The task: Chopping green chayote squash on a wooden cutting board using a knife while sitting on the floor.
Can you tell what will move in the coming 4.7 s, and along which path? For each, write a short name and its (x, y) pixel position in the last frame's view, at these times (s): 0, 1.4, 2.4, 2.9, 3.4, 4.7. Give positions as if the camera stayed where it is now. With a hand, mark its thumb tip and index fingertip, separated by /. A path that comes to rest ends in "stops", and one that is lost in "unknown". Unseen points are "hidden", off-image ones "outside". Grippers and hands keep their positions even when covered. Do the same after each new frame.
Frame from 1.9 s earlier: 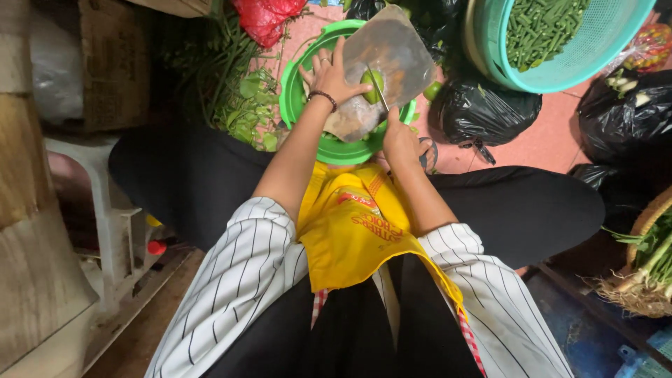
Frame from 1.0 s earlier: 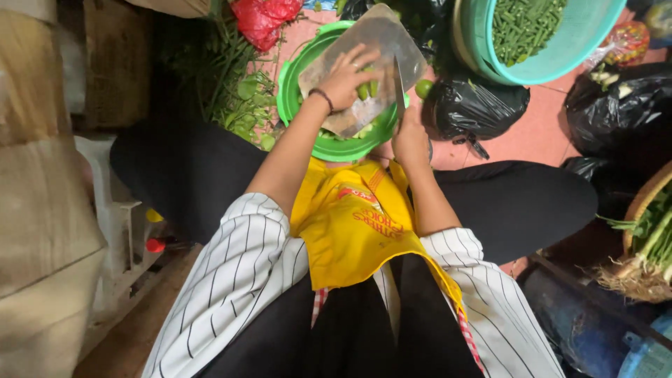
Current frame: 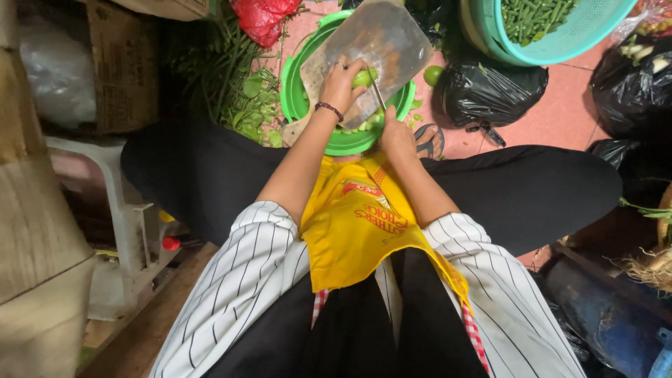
left hand: (364, 90)/(364, 68) (358, 90)/(355, 62) (351, 87)/(353, 67) (354, 83)/(347, 68) (356, 80)/(347, 67) (349, 86)/(366, 76)
right hand: (388, 131)/(391, 114) (392, 125)/(393, 117) (386, 127)/(386, 121) (389, 126)/(390, 120) (382, 129)/(382, 121) (393, 132)/(401, 123)

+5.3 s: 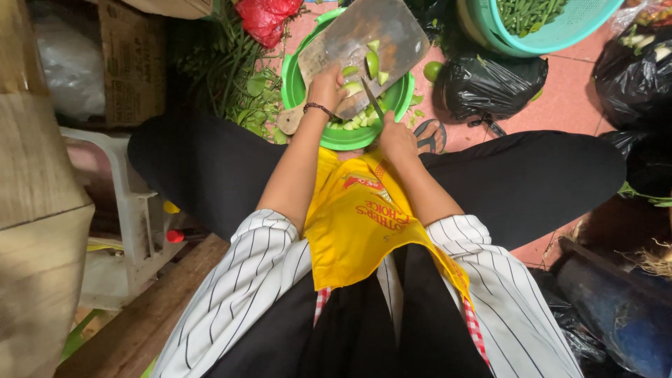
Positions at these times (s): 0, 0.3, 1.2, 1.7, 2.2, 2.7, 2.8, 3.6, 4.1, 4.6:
kitchen knife with white handle: (375, 103) (376, 102) (366, 100) (363, 105) (364, 101) (362, 99) (360, 96) (430, 124) (436, 86) (403, 103)
green chayote squash: (354, 83) (353, 81) (353, 79) (355, 77) (357, 72) (358, 75) (358, 74) (379, 74) (343, 54) (355, 71)
left hand: (346, 93)/(338, 81) (352, 94)/(346, 77) (346, 91)/(342, 77) (344, 81)/(338, 71) (340, 80)/(340, 71) (342, 81)/(339, 75) (343, 81)/(339, 75) (372, 70)/(380, 62) (341, 61)/(334, 47) (352, 77)/(350, 63)
right hand: (387, 130)/(390, 122) (387, 129)/(390, 120) (380, 126)/(379, 117) (379, 127)/(377, 118) (378, 126)/(378, 115) (375, 117)/(374, 111) (373, 117)/(372, 110) (424, 114)/(421, 109) (420, 77)/(415, 71) (410, 113)/(407, 109)

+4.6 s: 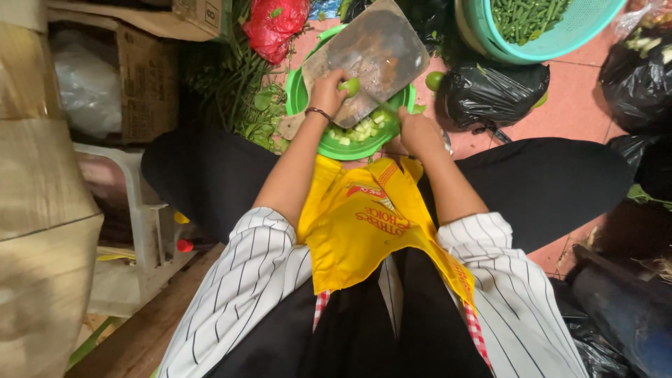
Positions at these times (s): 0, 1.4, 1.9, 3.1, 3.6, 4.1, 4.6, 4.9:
kitchen knife with white handle: (397, 116) (362, 113) (364, 114) (363, 114) (460, 91) (544, 75) (554, 78) (557, 68)
green chayote squash: (435, 81) (435, 81) (435, 81) (435, 81) (435, 81) (457, 81) (431, 84) (414, 86)
left hand: (346, 92)/(344, 79) (345, 91)/(339, 93) (347, 90)/(340, 91) (347, 99)/(343, 87) (365, 105)/(382, 90) (451, 99)/(448, 96) (450, 88)/(452, 76) (455, 88)/(451, 88)
right hand: (405, 124)/(402, 121) (377, 133)/(377, 130) (381, 134)/(381, 126) (376, 131)/(376, 125) (467, 112)/(476, 103) (551, 97)/(565, 89) (559, 101)/(573, 96) (562, 95)/(574, 88)

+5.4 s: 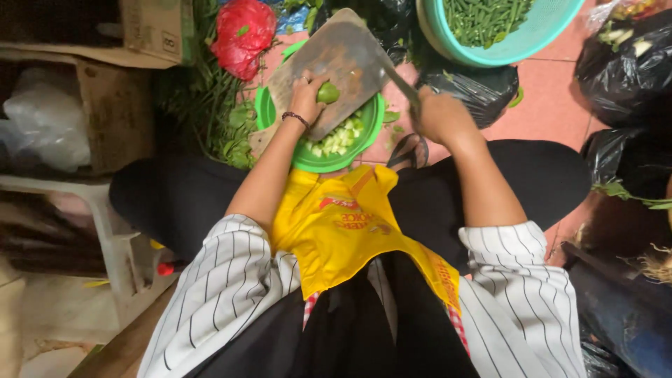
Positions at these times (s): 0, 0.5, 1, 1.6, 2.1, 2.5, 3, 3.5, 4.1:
kitchen knife with white handle: (405, 89) (356, 96) (350, 99) (350, 101) (367, 90) (353, 101) (345, 96) (341, 90) (338, 95)
green chayote squash: (328, 93) (329, 78) (325, 85) (326, 86) (323, 89) (322, 83) (316, 80) (314, 72) (315, 74)
left hand: (325, 105)/(327, 78) (328, 84)/(322, 71) (329, 92)/(281, 60) (330, 92)/(282, 60) (327, 101)/(319, 64) (326, 97)/(326, 76) (323, 93)/(321, 74) (317, 86)/(313, 67) (317, 88)/(311, 70)
right hand: (429, 107)/(429, 103) (368, 110)/(370, 109) (367, 111)/(362, 103) (369, 112)/(360, 101) (376, 112)/(377, 103) (359, 130)/(367, 117) (359, 119)/(358, 106) (354, 107)/(355, 102) (351, 110)/(350, 105)

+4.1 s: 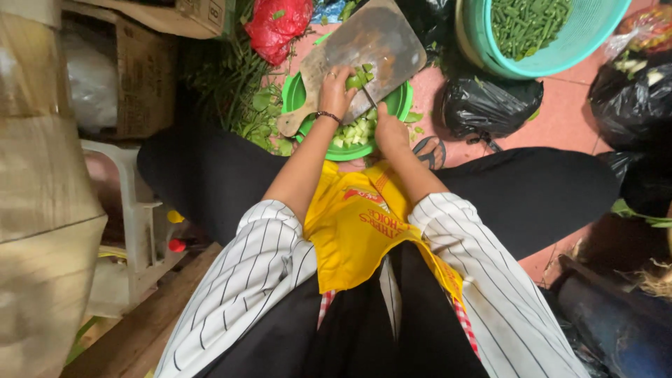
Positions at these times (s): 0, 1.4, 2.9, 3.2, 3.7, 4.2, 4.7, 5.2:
kitchen knife with white handle: (372, 101) (361, 94) (356, 95) (355, 98) (408, 67) (397, 106) (396, 101) (375, 103)
wooden cutting board: (362, 60) (362, 60) (362, 60) (362, 60) (358, 57) (365, 44) (345, 26) (312, 22)
green plastic basin: (346, 101) (346, 101) (346, 101) (346, 101) (346, 101) (346, 101) (355, 76) (353, 71)
left hand: (354, 91)/(352, 73) (352, 91)/(350, 73) (346, 87)/(341, 74) (345, 87)/(341, 74) (342, 77)/(362, 54) (326, 87)/(331, 76) (285, 59)/(277, 32) (277, 54)/(262, 33)
right hand: (383, 118)/(383, 112) (377, 109)/(376, 106) (369, 117)/(369, 112) (366, 119)/(366, 109) (417, 81)/(414, 74) (407, 111)/(403, 106) (387, 101)/(391, 99) (389, 97)/(390, 98)

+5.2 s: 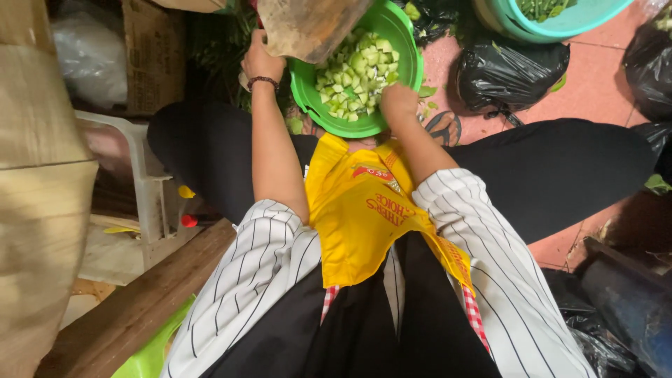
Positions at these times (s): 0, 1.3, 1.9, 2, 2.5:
kitchen knife with white handle: (380, 101) (348, 44) (354, 51) stops
wooden cutting board: (313, 21) (330, 77) (338, 72) (339, 80) (342, 73)
green plastic basin: (355, 69) (342, 58) stops
left hand: (283, 54)/(267, 33) (282, 111)/(273, 73) (287, 98)/(271, 58) (287, 88)/(274, 55) (279, 24)/outside
right hand: (397, 94)/(399, 94) (355, 75)/(355, 53) (375, 56)/(403, 36) (390, 50)/(413, 23) (452, 45)/(460, 13)

